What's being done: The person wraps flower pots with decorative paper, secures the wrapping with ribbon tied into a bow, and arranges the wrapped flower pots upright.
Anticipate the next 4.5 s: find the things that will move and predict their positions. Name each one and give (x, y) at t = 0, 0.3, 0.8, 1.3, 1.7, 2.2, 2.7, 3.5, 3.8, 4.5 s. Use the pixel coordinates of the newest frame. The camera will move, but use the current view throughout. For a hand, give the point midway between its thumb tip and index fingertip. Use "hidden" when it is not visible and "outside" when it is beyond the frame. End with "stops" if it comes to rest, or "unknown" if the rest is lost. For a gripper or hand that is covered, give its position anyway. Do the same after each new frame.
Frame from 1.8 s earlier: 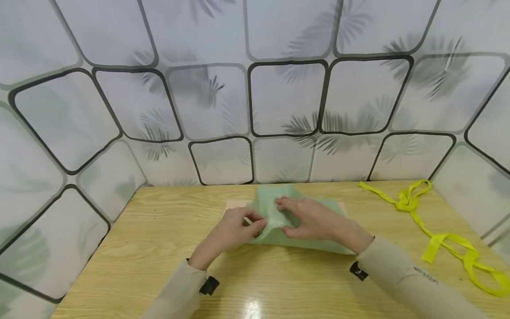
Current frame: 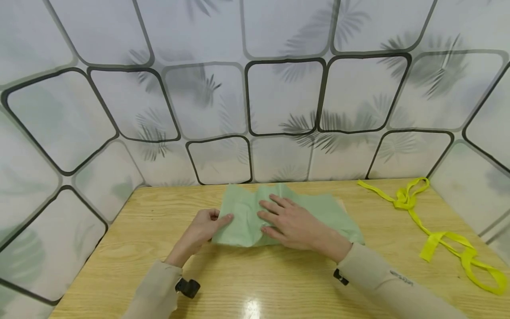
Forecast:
left hand: (232, 217) (239, 210) (250, 206) (249, 206) (251, 205) (260, 205) (270, 206) (259, 225) (263, 231) (270, 246)
right hand: (260, 221) (258, 222) (262, 216) (267, 219) (270, 222) (274, 221) (273, 210) (273, 217) stops

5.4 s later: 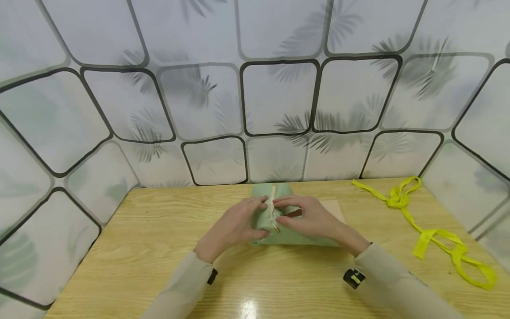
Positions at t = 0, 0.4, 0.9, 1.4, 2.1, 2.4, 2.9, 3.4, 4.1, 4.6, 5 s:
flower pot wrapped in green paper: (290, 217) (294, 217) (295, 217) (293, 215) (293, 213) (292, 213) (283, 211) (281, 211) (277, 209) (273, 207) (271, 210)
left hand: (268, 221) (272, 224) (273, 224) (277, 225) (277, 225) (277, 225) (277, 226) (277, 225) (275, 220) (270, 217) (263, 193)
right hand: (276, 212) (334, 207) (340, 222) (337, 211) (326, 209) (313, 220) (297, 226) (294, 206) (282, 212) (267, 215) (267, 219)

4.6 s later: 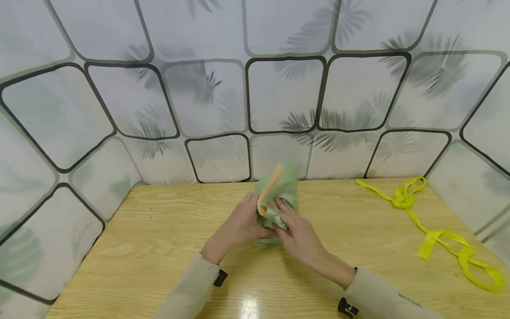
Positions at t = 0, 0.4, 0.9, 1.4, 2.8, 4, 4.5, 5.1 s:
left hand: (274, 216) (267, 192) (270, 185) (263, 187) (267, 210) (268, 220) (274, 217) (276, 222)
right hand: (271, 214) (271, 218) (271, 221) (271, 224) (271, 225) (280, 214) (290, 181) (286, 178)

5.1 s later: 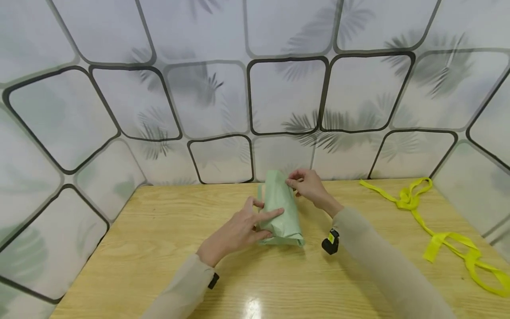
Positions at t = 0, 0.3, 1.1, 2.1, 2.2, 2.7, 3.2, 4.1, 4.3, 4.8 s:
flower pot wrapped in green paper: (280, 211) (280, 211) (280, 217) (281, 218) (281, 217) (282, 217) (282, 217) (282, 217) (282, 217) (282, 224)
yellow ribbon: (426, 228) (426, 228) (426, 228) (416, 202) (417, 200) (421, 194) (415, 200) (395, 204) (387, 196) (373, 201)
right hand: (288, 180) (289, 200) (285, 231) (363, 189) (376, 190) (383, 193) (348, 170) (270, 160) (255, 159) (222, 164)

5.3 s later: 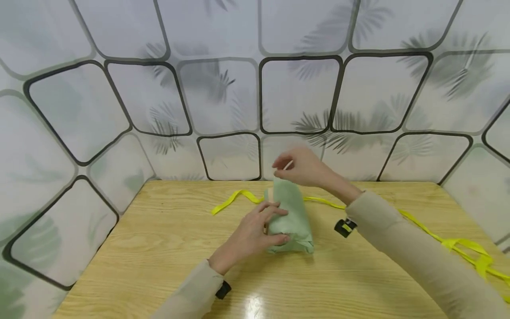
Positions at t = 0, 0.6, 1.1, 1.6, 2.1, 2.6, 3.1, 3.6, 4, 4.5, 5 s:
flower pot wrapped in green paper: (288, 217) (288, 217) (292, 227) stops
yellow ribbon: (401, 213) (401, 213) (401, 213) (401, 213) (390, 209) (382, 223) (373, 225) (365, 225) (353, 227) (354, 228) (342, 226)
left hand: (289, 226) (287, 229) (286, 236) (278, 227) (266, 206) (244, 200) (232, 201) (215, 206) (201, 213) (234, 228) (213, 220)
right hand: (272, 172) (292, 227) (291, 235) stops

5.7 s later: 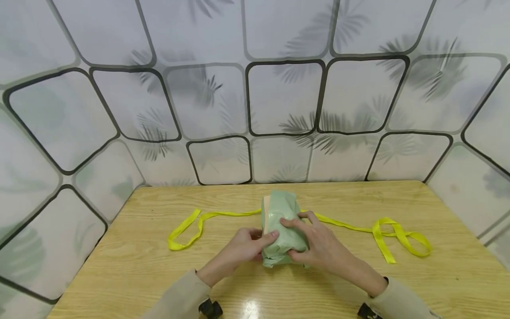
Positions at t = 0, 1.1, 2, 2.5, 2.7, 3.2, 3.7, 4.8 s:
flower pot wrapped in green paper: (283, 228) (283, 206) (283, 203) (282, 211) (281, 211) stops
left hand: (274, 232) (274, 211) (272, 207) (270, 216) (269, 216) (267, 217) (261, 215) (186, 220)
right hand: (283, 237) (286, 215) (289, 208) (288, 218) (285, 219) (275, 223) stops

